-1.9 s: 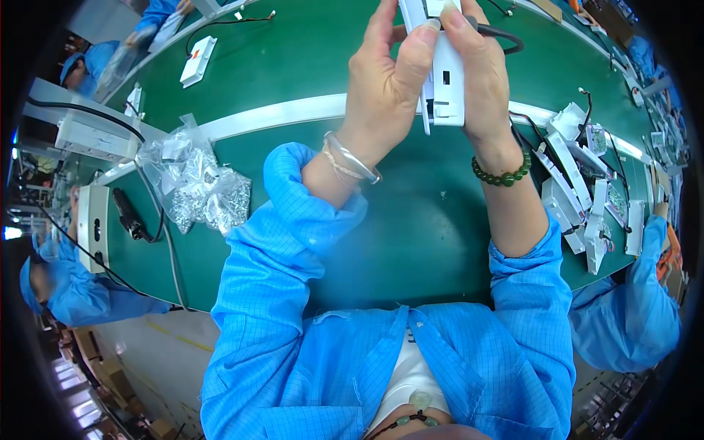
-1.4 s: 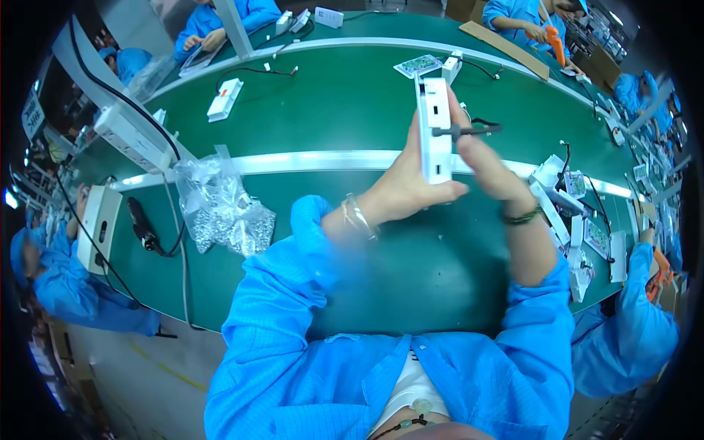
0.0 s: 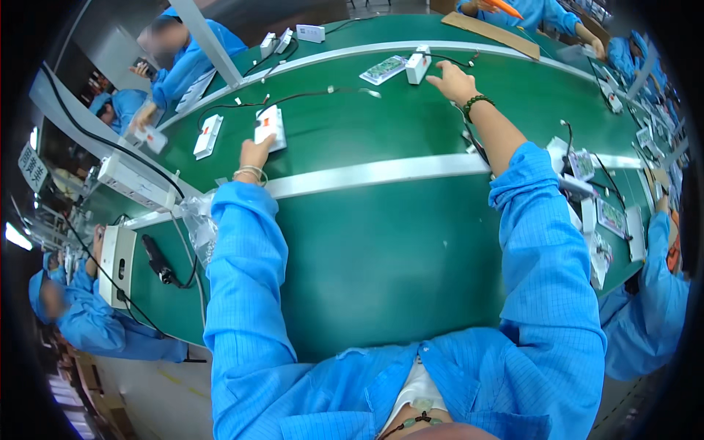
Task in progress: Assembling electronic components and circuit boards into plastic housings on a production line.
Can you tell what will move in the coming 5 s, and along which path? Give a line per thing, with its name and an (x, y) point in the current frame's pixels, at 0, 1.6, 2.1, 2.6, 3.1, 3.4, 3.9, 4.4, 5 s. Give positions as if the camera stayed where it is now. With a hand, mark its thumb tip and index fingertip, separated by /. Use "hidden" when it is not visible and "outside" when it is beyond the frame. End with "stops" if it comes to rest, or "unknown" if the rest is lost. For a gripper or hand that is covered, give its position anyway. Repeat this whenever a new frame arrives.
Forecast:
white housing with circuit panel and cable: (271, 129) (232, 150) stops
white housing with circuit panel and cable: (410, 67) (442, 200) (476, 182) (491, 195) (390, 193) (406, 212) (422, 196) (432, 186) (432, 177)
left hand: (272, 132)/(261, 135) (380, 175)/(406, 173) (382, 221)/(380, 222) (408, 131)/(473, 156) (315, 148)/(382, 165) (283, 178)/(356, 162) (349, 187)/(352, 152) (403, 147)/(422, 156) (440, 156)/(438, 150)
right hand: (421, 74)/(438, 68) (499, 181)/(469, 187) (548, 156)/(510, 159) (552, 116)/(523, 131) (497, 195)/(478, 163) (452, 228)/(461, 210) (435, 200)/(426, 179) (445, 179)/(449, 138) (457, 167)/(448, 117)

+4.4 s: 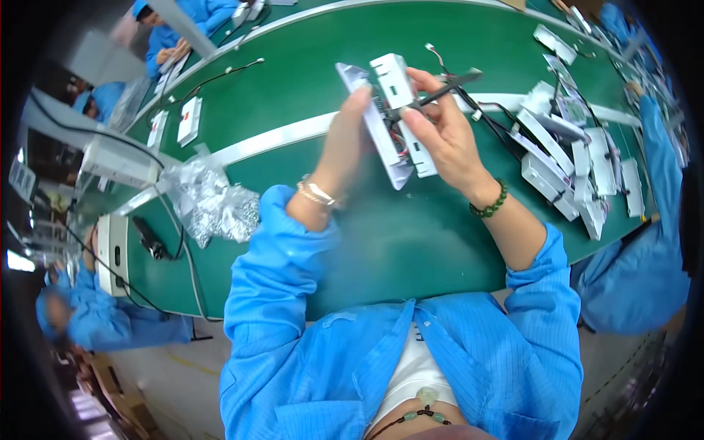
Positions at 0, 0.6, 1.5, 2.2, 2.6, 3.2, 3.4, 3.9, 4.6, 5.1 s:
white housing with circuit panel and cable: (391, 119) (387, 109) (427, 155) (414, 102) (409, 96) (246, 77) (220, 90) stops
white housing with circuit panel and cable: (556, 51) (556, 51) (556, 51) (556, 51) (556, 51) (556, 51) (556, 51) (462, 8) (288, 158) (300, 161)
left hand: (360, 86)/(385, 96) (397, 89)/(402, 88) (459, 178)/(448, 139) (435, 148)/(403, 133) (427, 146)/(396, 137) (251, 86)/(225, 82) (288, 85)/(269, 61) (358, 98)/(350, 78) (274, 125)/(335, 125) (276, 119)/(345, 138)
right hand: (409, 114)/(412, 74) (415, 97)/(406, 52) (419, 56)/(409, 99) (423, 10)/(415, 45) (414, 4)/(406, 43) (528, 31)/(538, 35) (532, 67)/(551, 64) (479, 26)/(486, 33) (364, 51)/(387, 73) (369, 86)/(344, 105)

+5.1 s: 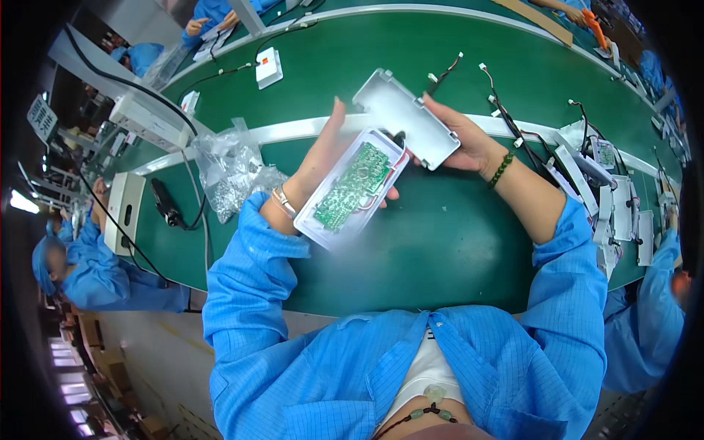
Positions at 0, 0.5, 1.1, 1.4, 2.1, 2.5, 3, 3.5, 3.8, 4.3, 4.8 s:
white housing with circuit panel and cable: (383, 152) (444, 78) (422, 103) (420, 130) (370, 109) (441, 110) (449, 105) (464, 141) (520, 164) (497, 165) (505, 132)
left hand: (336, 105)/(398, 140) (251, 106)/(328, 77) (332, 70)/(353, 57) (389, 85)/(417, 101) (439, 125)/(438, 96) (485, 165)/(444, 75) (454, 98)/(435, 73) (486, 198)/(479, 139) (494, 237)/(497, 148) (487, 215)/(482, 145) (487, 190)/(473, 161)
right hand: (430, 94)/(400, 107) (489, 69)/(443, 60) (475, 101)/(437, 96) (468, 147)/(444, 104) (477, 127)/(445, 100) (458, 88)/(458, 42) (465, 81)/(468, 35) (508, 119)/(479, 58) (549, 71)/(484, 91) (533, 66)/(493, 91) (522, 39)/(493, 71)

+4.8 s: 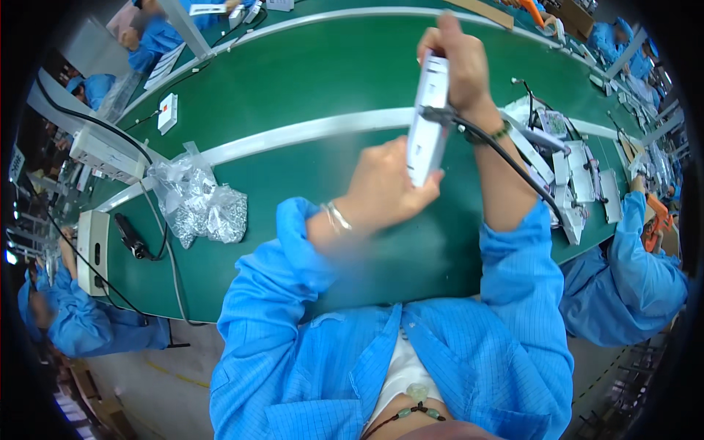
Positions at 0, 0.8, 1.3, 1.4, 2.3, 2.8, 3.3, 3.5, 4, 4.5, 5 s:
white housing with circuit panel and cable: (429, 117) (350, 59) stops
white housing with circuit panel and cable: (539, 119) (539, 119) (539, 119) (539, 119) (554, 77) (414, 142) (384, 164) (397, 159) (442, 124) (459, 108) (447, 106)
left hand: (432, 178)/(414, 153) (442, 83)/(440, 65) (462, 79)/(470, 105) (428, 109)/(430, 101) (458, 131)/(464, 138) (340, 136)/(417, 162) (340, 141)/(386, 152) (362, 141)/(388, 145) (425, 135)/(419, 112) (395, 71)/(409, 82) (406, 51)/(418, 56)
right hand: (444, 29)/(422, 65) (601, 80)/(538, 39) (424, 235)/(451, 106) (397, 243)/(403, 152) (584, 72)/(578, 58) (439, 154)/(427, 141) (467, 139)/(448, 172) (469, 140)/(472, 140) (462, 168)/(471, 106) (499, 142)/(469, 115) (514, 142)/(477, 106)

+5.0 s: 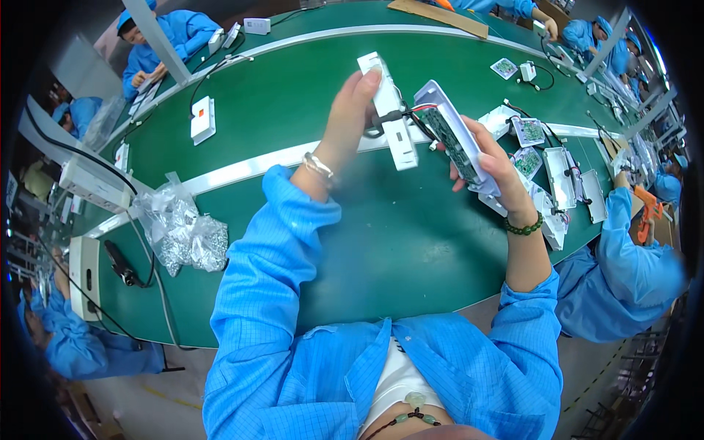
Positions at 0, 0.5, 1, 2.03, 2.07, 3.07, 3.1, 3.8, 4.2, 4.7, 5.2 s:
white housing with circuit panel and cable: (418, 123) (423, 134) (412, 132) (439, 127) (438, 127) (383, 138) (382, 139) (383, 134) (376, 132) (380, 135) (441, 180)
left hand: (372, 72)/(387, 74) (407, 98)/(396, 91) (406, 96)/(395, 84) (462, 206)/(413, 86) (461, 205)/(412, 86) (381, 116)/(366, 100) (382, 115)/(366, 97) (388, 106)/(366, 80) (397, 111)/(376, 80) (448, 189)/(377, 86) (453, 228)/(437, 134)
right hand: (483, 157)/(448, 121) (445, 146)/(434, 102) (428, 145)/(424, 98) (461, 130)/(460, 86) (458, 127)/(457, 84) (399, 127)/(400, 100) (397, 125)/(402, 96) (407, 115)/(400, 87) (409, 112)/(404, 83) (402, 162)/(401, 104) (476, 72)/(424, 90)

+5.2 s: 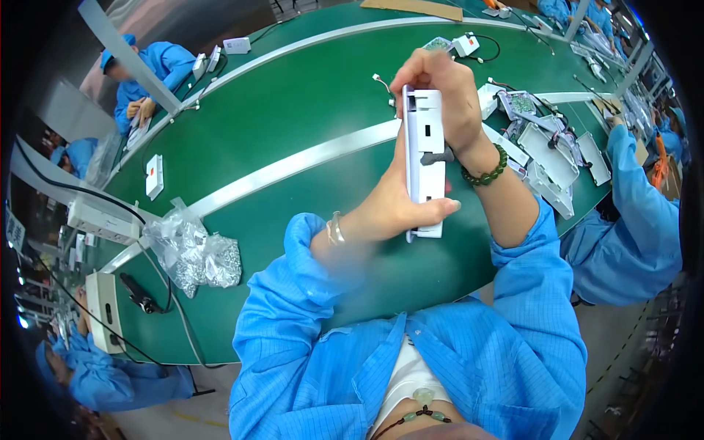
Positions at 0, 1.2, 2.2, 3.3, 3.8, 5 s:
white housing with circuit panel and cable: (425, 162) (366, 115) (201, 145) stops
white housing with circuit panel and cable: (454, 46) (454, 46) (416, 21) (343, 121) (339, 139) (347, 136)
left hand: (452, 210)/(424, 121) (384, 152)/(361, 143) (350, 133)/(331, 112) (217, 133)/(261, 110) (263, 103)/(315, 91) (284, 95)/(310, 88)
right hand: (446, 53)/(402, 81) (362, 38)/(358, 79) (427, 9)/(421, 19) (363, 189)/(383, 90) (353, 154)/(354, 94) (342, 144)/(340, 92)

